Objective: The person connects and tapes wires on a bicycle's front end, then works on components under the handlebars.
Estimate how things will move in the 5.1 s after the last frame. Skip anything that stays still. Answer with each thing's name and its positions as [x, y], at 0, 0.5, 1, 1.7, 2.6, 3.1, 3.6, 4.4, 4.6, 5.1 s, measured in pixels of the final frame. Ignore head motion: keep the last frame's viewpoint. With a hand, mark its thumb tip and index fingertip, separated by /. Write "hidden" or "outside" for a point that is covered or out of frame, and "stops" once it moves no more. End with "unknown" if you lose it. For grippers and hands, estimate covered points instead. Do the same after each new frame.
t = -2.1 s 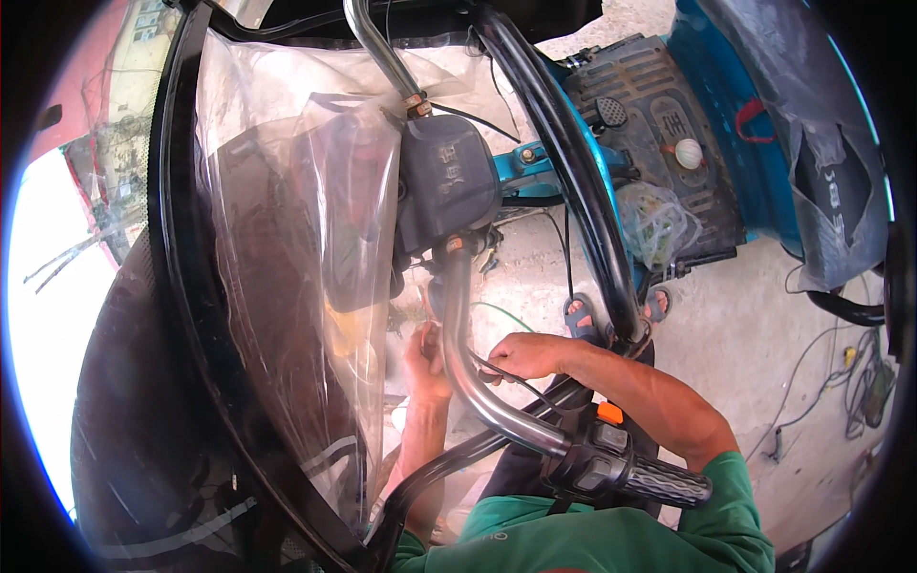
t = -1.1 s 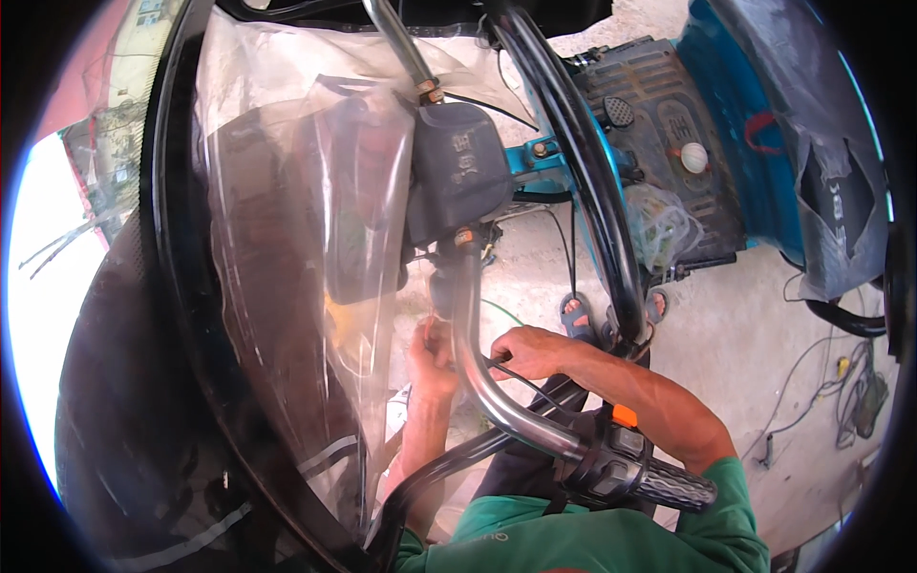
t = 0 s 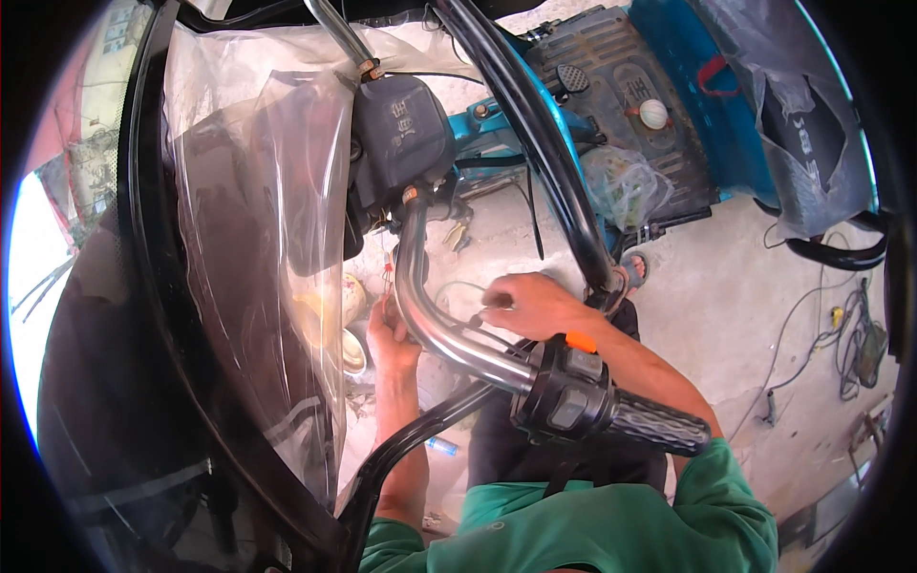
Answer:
ignition switch with red and yellow wire harness: [390, 294] [385, 309] [379, 308] [390, 281] [409, 243] [405, 235] [402, 243] [400, 250] [403, 251] [408, 254]
left hand: [383, 298]/[391, 297] [380, 295]/[387, 296] [377, 300]/[381, 306] [381, 275]/[384, 279] [394, 237]/[400, 236] [391, 234]/[396, 232] [387, 239]/[390, 233] [383, 246]/[387, 239] [386, 248]/[389, 241] [389, 252]/[393, 247]
right hand: [491, 319]/[497, 307] [535, 315]/[538, 305] [533, 313]/[536, 304] [602, 306]/[592, 296] [473, 305]/[473, 288] [408, 240]/[411, 232] [397, 242]/[389, 230] [397, 245]/[393, 238] stops

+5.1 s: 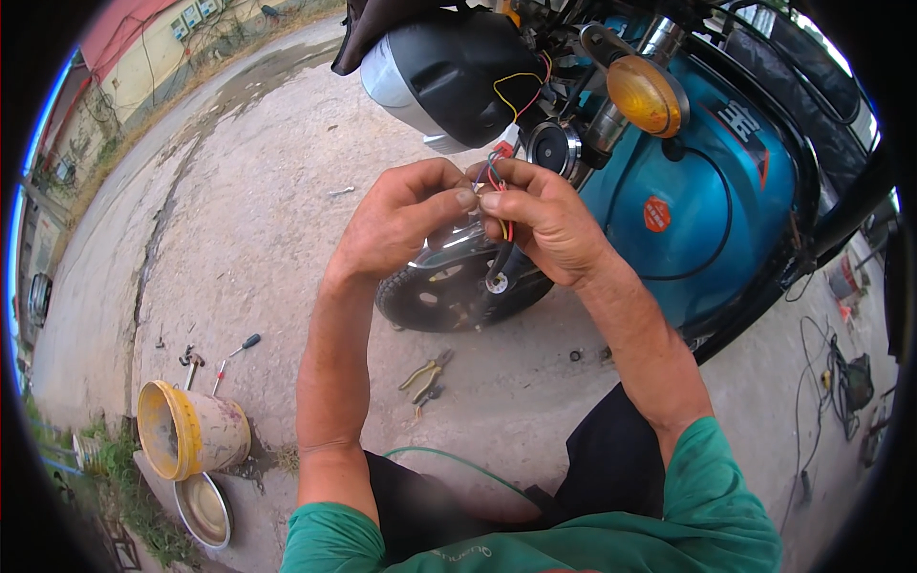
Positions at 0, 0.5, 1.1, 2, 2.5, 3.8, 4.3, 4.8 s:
ignition switch with red and yellow wire harness: [504, 223] [518, 221] [525, 220] [519, 219] [529, 218] [525, 222] [533, 223] [526, 229]
left hand: [467, 197]/[465, 207] [458, 194]/[460, 194] [464, 193]/[471, 177] [470, 190]/[472, 186] [456, 189]/[463, 177] [471, 193]/[479, 216] [476, 210]/[482, 190] [459, 175]/[465, 202]
right hand: [489, 198]/[477, 182] [501, 188]/[488, 185] [505, 182]/[500, 182] [503, 182]/[495, 176] [510, 181]/[502, 178] [503, 193]/[497, 186] [514, 187]/[506, 185] [503, 196]/[497, 192]

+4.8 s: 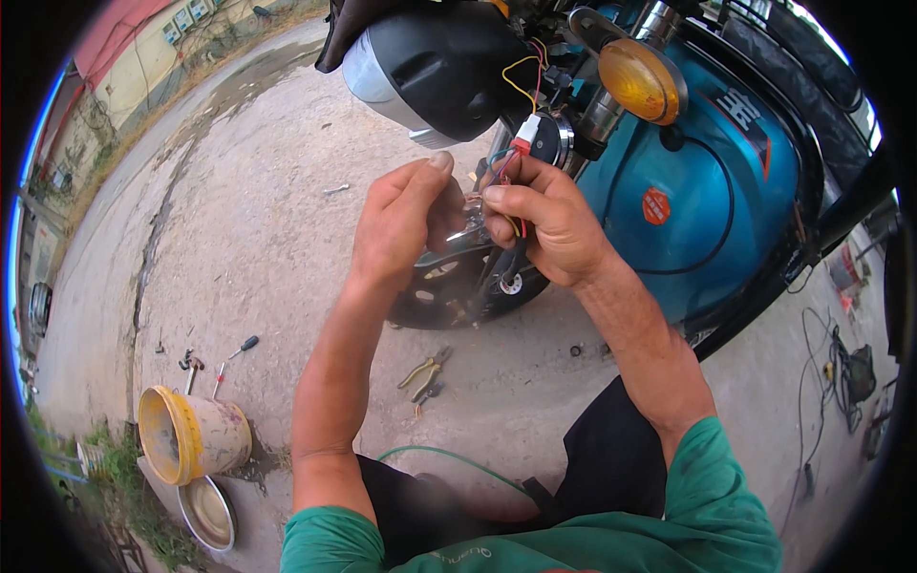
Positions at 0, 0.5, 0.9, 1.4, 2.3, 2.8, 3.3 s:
ignition switch with red and yellow wire harness: [517, 225] [520, 226] [521, 227] [497, 226] [483, 222] [486, 226] [485, 232]
left hand: [445, 170]/[453, 199] [465, 200]/[467, 207] [466, 204]/[464, 197] [454, 207]/[464, 222] [456, 185]/[468, 187] [476, 188]/[483, 179] [473, 193]/[472, 197]
right hand: [492, 191]/[485, 187] [498, 189]/[489, 185] [498, 190]/[489, 185] [493, 192]/[483, 186] [511, 204]/[490, 187] [513, 209]/[499, 196] [507, 212]/[496, 202]

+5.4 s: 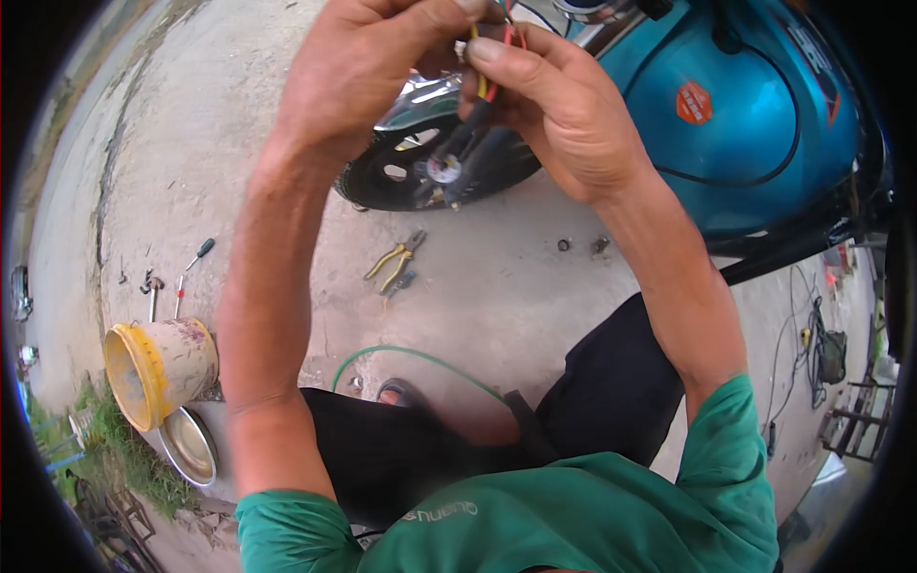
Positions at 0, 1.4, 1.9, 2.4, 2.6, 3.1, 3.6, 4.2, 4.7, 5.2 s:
ignition switch with red and yellow wire harness: [489, 79] [550, 50] [550, 62] [521, 38] [521, 37] [517, 43] [508, 49] [512, 81] [537, 84] [561, 94]
roll of black electrical tape: hidden hidden hidden hidden hidden hidden hidden hidden [346, 203] [378, 201]
left hand: outside/[482, 13] [516, 10]/[505, 11] [502, 19]/[501, 14] outside/[464, 7] outside/[466, 6] [487, 7]/[474, 3] outside/[484, 13] outside [320, 198]/[322, 206] [382, 214]/[378, 206]
right hand: [492, 44]/[466, 64] [564, 27]/[526, 23] [555, 36]/[518, 29] [540, 22]/[514, 11] [536, 27]/[513, 18] [520, 33]/[501, 19] [513, 36]/[505, 21] [486, 42]/[486, 27] [531, 59]/[527, 37] [570, 110]/[559, 88]

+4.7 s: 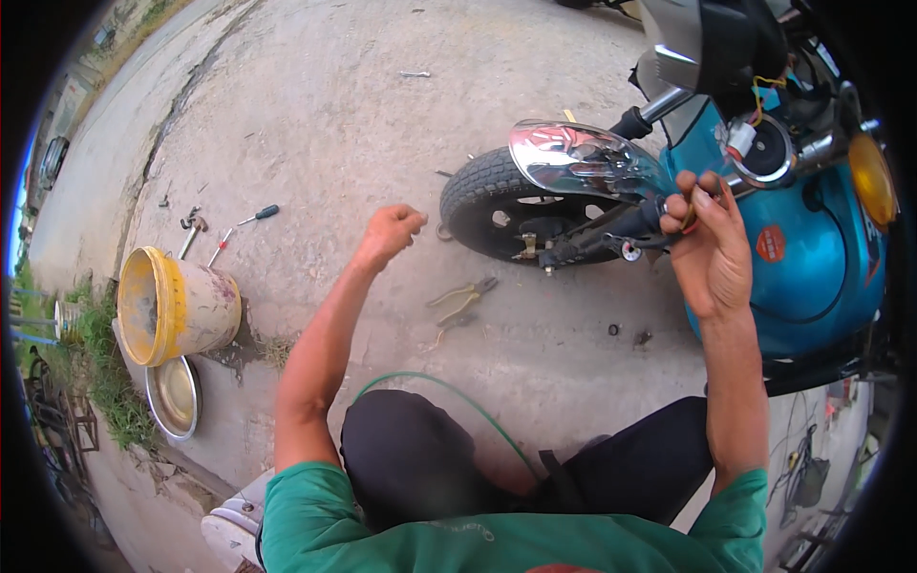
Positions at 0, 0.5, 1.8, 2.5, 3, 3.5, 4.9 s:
ignition switch with red and yellow wire harness: [693, 215] [698, 223] [683, 187] stops
roll of black electrical tape: [446, 232] [454, 235] [539, 307] [544, 320] [549, 329] [551, 333] [537, 300]
left hand: [423, 218]/[421, 226] [456, 250]/[452, 240] [520, 315]/[524, 267] [487, 295]/[485, 295] [468, 284]/[466, 299] [451, 266]/[449, 291] [439, 283]/[438, 262]
right hand: [699, 196]/[699, 175] [705, 242]/[691, 213] [544, 309]/[536, 283] [543, 310]/[524, 303] [549, 323]/[518, 318] [548, 330]/[519, 318] [546, 318]/[524, 264]

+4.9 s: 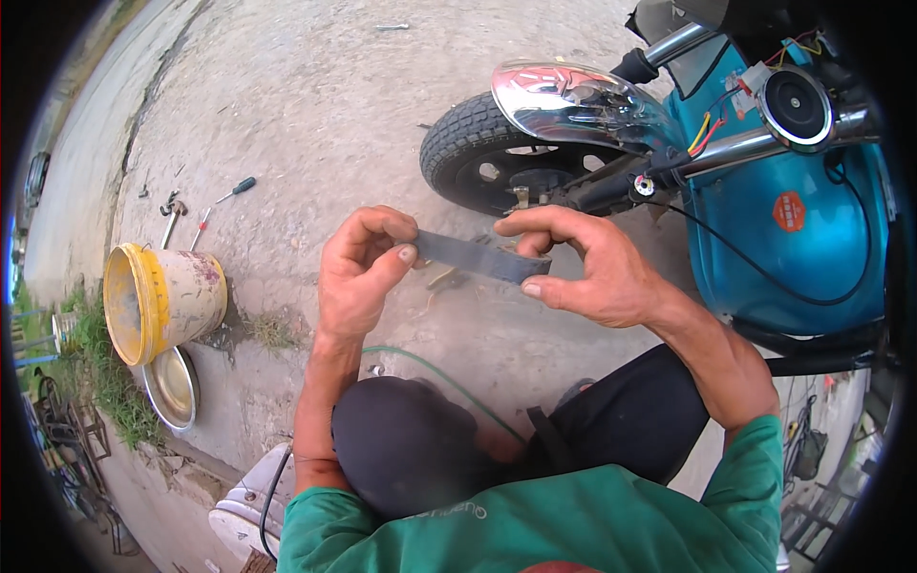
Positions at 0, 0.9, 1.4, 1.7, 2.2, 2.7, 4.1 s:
roll of black electrical tape: [527, 268] [498, 258] [502, 278] [506, 285] [533, 269] [535, 265] [460, 247]
left hand: [409, 253]/[407, 228] [457, 279]/[460, 264] [466, 286]/[472, 274] [463, 284]/[463, 268] [429, 262]/[433, 244] [435, 262]/[431, 258] [424, 270]/[411, 235]
right hand: [538, 290]/[509, 226] [503, 281]/[486, 223] [485, 300]/[484, 254] [492, 307]/[487, 261] [504, 286]/[506, 268] [510, 284]/[507, 262] [467, 270]/[440, 246]

